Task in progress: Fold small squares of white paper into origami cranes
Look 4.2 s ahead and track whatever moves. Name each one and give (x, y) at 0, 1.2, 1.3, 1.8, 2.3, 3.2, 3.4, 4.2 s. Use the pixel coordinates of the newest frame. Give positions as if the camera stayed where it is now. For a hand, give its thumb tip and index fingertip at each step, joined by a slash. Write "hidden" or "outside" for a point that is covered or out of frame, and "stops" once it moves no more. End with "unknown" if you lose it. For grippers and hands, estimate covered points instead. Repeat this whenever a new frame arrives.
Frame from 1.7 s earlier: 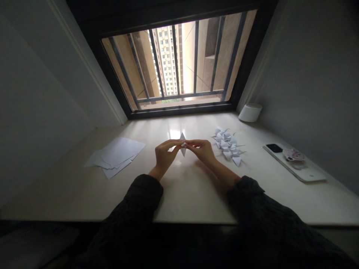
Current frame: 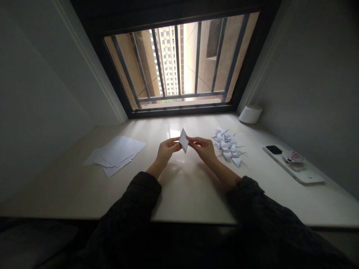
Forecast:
left hand: (183, 143)/(182, 138) (184, 144)/(182, 136) (184, 143)/(182, 135) (184, 144)/(183, 139) (184, 144)/(183, 141) (186, 144)/(186, 143) (186, 144)/(187, 145) (182, 142)/(182, 142)
right hand: (188, 142)/(187, 137) (185, 146)/(181, 141) (186, 145)/(184, 140) (187, 144)/(188, 141) (187, 145)/(188, 142) (187, 142)/(187, 140) (187, 143)/(185, 141) (185, 145)/(185, 146)

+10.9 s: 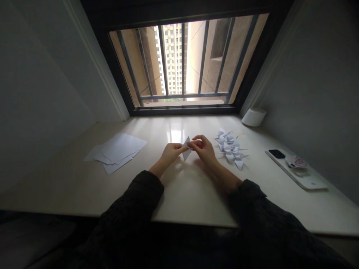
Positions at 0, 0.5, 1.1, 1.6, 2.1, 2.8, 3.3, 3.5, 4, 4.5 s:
partly folded white paper crane: (186, 148) (186, 145) (190, 139) (190, 139) (191, 138) (191, 140) (190, 139) stops
left hand: (190, 146)/(188, 150) (188, 143)/(187, 146) (186, 140)/(184, 135) (187, 143)/(186, 137) (187, 143)/(187, 140) (189, 144)/(188, 140) (188, 144)/(186, 140) (187, 143)/(186, 140) stops
right hand: (189, 143)/(193, 141) (190, 142)/(188, 137) (189, 145)/(188, 134) (189, 144)/(188, 136) (190, 143)/(189, 137) (191, 141)/(191, 141) stops

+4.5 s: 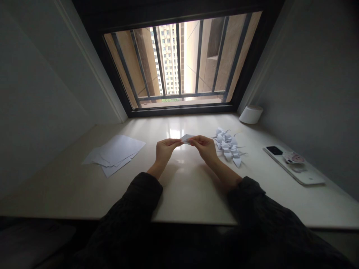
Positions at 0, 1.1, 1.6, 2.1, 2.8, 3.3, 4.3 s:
left hand: (183, 143)/(181, 140) (184, 142)/(181, 134) (184, 142)/(181, 135) (184, 142)/(182, 135) (184, 142)/(182, 135) (182, 140)/(180, 134) (187, 143)/(189, 145)
right hand: (189, 140)/(189, 141) (189, 140)/(190, 139) (190, 140)/(190, 138) (190, 140)/(190, 138) (190, 140)/(191, 136) (191, 139)/(191, 136) (191, 139)/(199, 143)

